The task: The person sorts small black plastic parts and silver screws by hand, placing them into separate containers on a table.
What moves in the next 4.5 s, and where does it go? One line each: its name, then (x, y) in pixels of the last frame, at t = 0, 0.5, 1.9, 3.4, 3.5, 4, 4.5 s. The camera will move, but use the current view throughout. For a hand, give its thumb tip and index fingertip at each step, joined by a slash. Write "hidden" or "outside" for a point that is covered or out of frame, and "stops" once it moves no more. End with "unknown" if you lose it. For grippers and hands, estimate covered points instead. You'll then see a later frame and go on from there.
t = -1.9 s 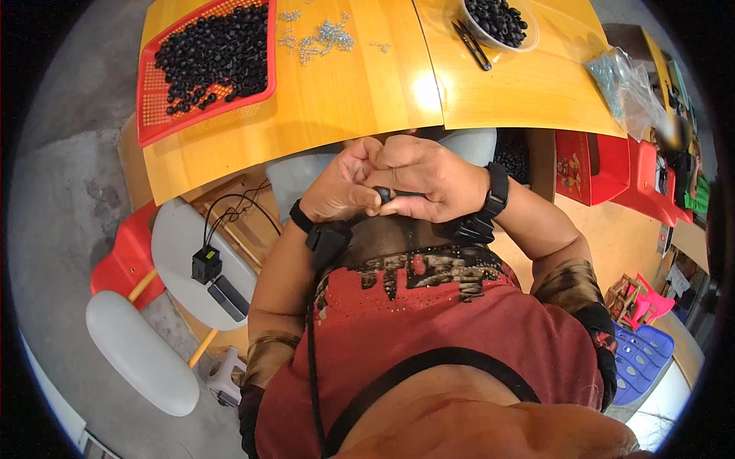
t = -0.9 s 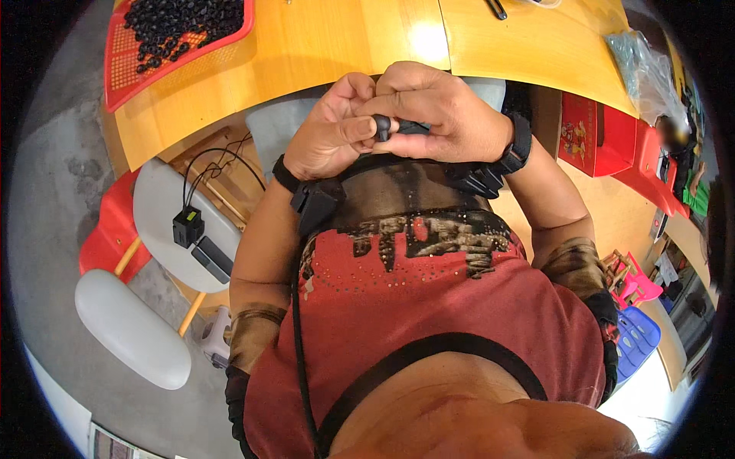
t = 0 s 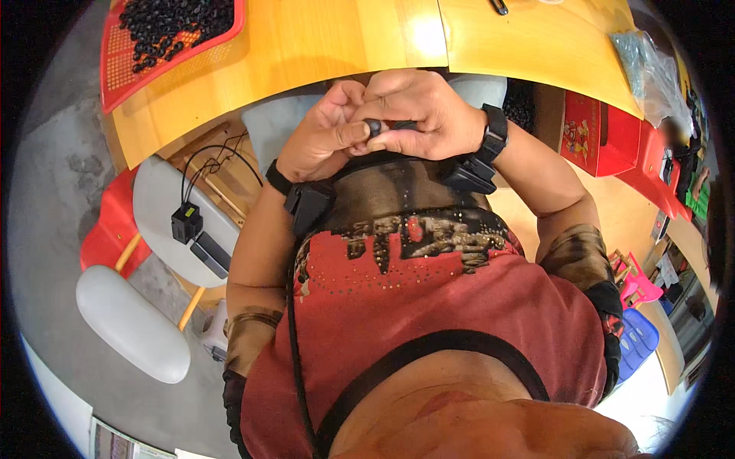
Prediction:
small round black plastic part: (372, 127) (356, 96) (348, 79) (348, 81) (348, 80) (332, 70) (321, 88)
left hand: (366, 121)/(367, 98) (332, 85)/(363, 69) (326, 77)/(346, 76) (330, 84)/(355, 72) (327, 84)/(357, 67) (304, 96)/(338, 51) (291, 106)/(330, 69)
right hand: (379, 146)/(357, 121) (362, 105)/(354, 81) (358, 88)/(347, 65) (361, 100)/(343, 59) (364, 97)/(343, 40) (297, 102)/(304, 42) (291, 115)/(312, 68)

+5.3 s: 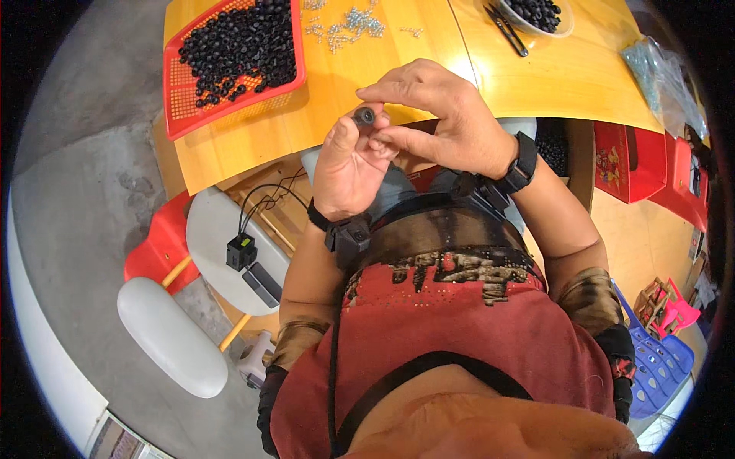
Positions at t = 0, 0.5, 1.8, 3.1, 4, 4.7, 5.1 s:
small round black plastic part: (364, 117) (388, 116) (405, 102) (418, 122) (420, 123) (406, 120) (398, 113)
left hand: (332, 123)/(370, 110) (365, 110)/(390, 105) (391, 106)/(402, 93) (422, 127)/(428, 123) (425, 129)/(426, 126) (408, 128)/(414, 123) (393, 120)/(406, 113)
right hand: (390, 137)/(371, 94) (398, 126)/(380, 106) (415, 116)/(400, 82) (433, 134)/(431, 116) (433, 139)/(431, 120) (418, 138)/(422, 119) (419, 133)/(405, 93)

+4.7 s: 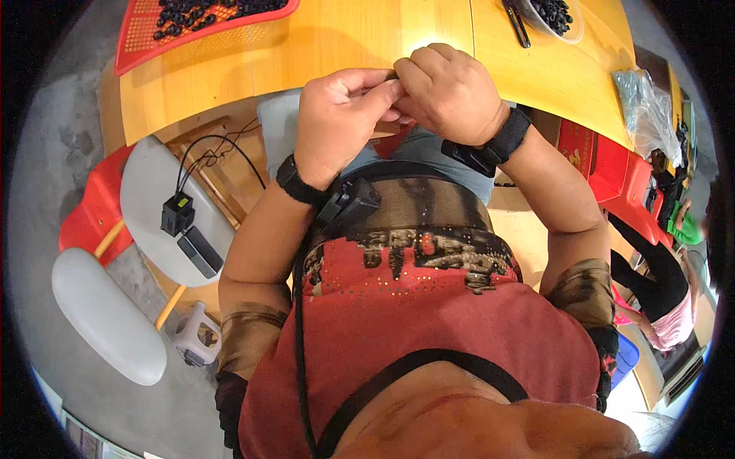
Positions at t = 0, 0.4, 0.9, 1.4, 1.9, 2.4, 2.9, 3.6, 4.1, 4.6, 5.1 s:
small round black plastic part: (393, 77) (389, 67) (397, 72) (404, 71) (403, 69) (400, 80) (411, 86) (414, 88) (417, 89) (429, 87) (424, 92)
left hand: (396, 86)/(401, 82) (383, 72)/(396, 70) (377, 68)/(403, 72) (382, 74)/(402, 74) (382, 76)/(404, 70) (386, 81)/(405, 83) (399, 88)/(415, 92) (401, 91)/(417, 80) (419, 103)/(421, 94) (432, 105)/(422, 92) (431, 110)/(419, 91)
right hand: (401, 99)/(410, 80) (409, 92)/(404, 48) (408, 90)/(402, 60) (417, 79)/(406, 65) (414, 84)/(407, 59) (404, 101)/(398, 65) (411, 105)/(405, 71) (418, 107)/(407, 68) (424, 113)/(431, 81) (428, 114)/(416, 65) (438, 109)/(417, 66)

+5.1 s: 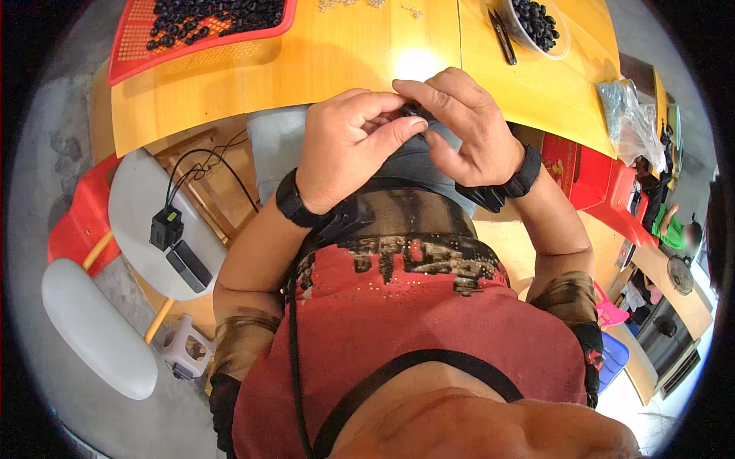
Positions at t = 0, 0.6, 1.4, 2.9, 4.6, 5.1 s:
small round black plastic part: (412, 111) (397, 101) (404, 111) (407, 127) (397, 146) (394, 154)
left hand: (419, 129)/(407, 110) (395, 114)/(392, 93) (399, 122)/(402, 91) (396, 131)/(382, 82) (393, 136)/(395, 121) (393, 140)/(396, 127)
right hand: (425, 128)/(406, 87) (418, 106)/(410, 92) (423, 120)/(424, 108) (419, 147)/(398, 106) (402, 164)/(390, 134) (397, 168)/(401, 150)

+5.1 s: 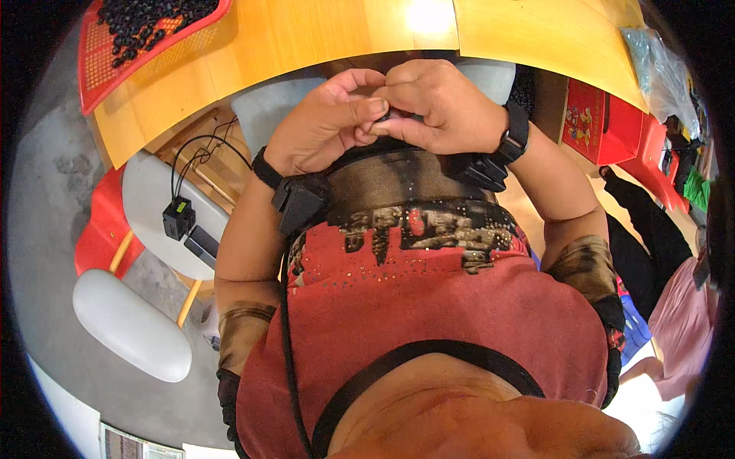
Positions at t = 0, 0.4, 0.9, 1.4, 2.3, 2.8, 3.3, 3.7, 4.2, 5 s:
small round black plastic part: (384, 115) (377, 113) (375, 96) (349, 67) (343, 48) (336, 44) (341, 52) (344, 57) (361, 53) (379, 105)
left hand: (378, 100)/(384, 84) (374, 101)/(378, 80) (364, 83)/(367, 71) (339, 55)/(348, 49) (328, 54)/(352, 37) (308, 44)/(341, 36) (311, 47)/(350, 44) (320, 56)/(349, 52) (348, 78)/(370, 33) (355, 120)/(379, 90)
right hand: (387, 131)/(390, 110) (379, 124)/(376, 97) (378, 112)/(360, 75) (350, 86)/(342, 51) (354, 61)/(355, 39) (353, 59)/(345, 31) (355, 66)/(356, 42) (358, 76)/(356, 44) (311, 91)/(290, 4) (333, 108)/(302, 51)

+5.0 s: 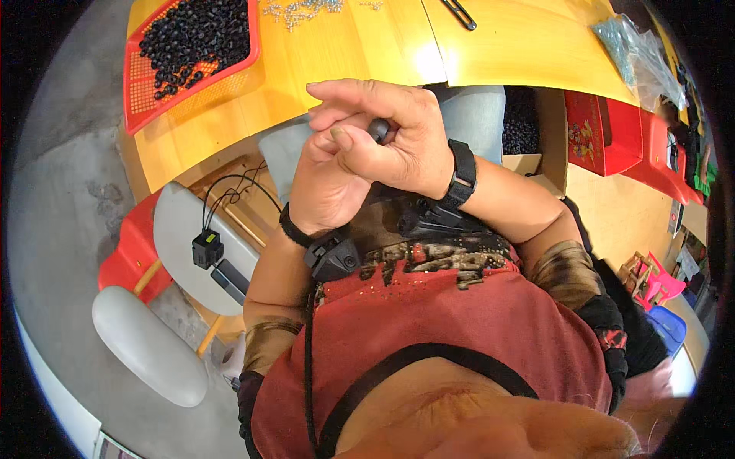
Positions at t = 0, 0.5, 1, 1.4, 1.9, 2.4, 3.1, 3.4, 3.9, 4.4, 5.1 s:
small round black plastic part: (379, 130) (352, 95) (356, 100) (356, 104) (355, 104) (365, 111) (367, 96) (367, 94) (368, 90) (370, 117) (362, 106)
left hand: (360, 142)/(379, 118) (317, 97)/(369, 86) (325, 98)/(361, 93) (329, 106)/(367, 96) (317, 99)/(366, 91) (338, 106)/(371, 107) (337, 81)/(384, 83) (338, 85)/(381, 85) (341, 85)/(370, 87) (352, 114)/(380, 114) (357, 125)/(371, 92)
right hand: (343, 134)/(317, 90) (359, 122)/(339, 65) (364, 116)/(353, 85) (365, 118)/(350, 85) (365, 120)/(352, 86) (369, 126)/(359, 94) (373, 114)/(358, 83) (372, 115)/(362, 84) (372, 109)/(362, 84) (374, 134)/(364, 105) (344, 156)/(326, 67)

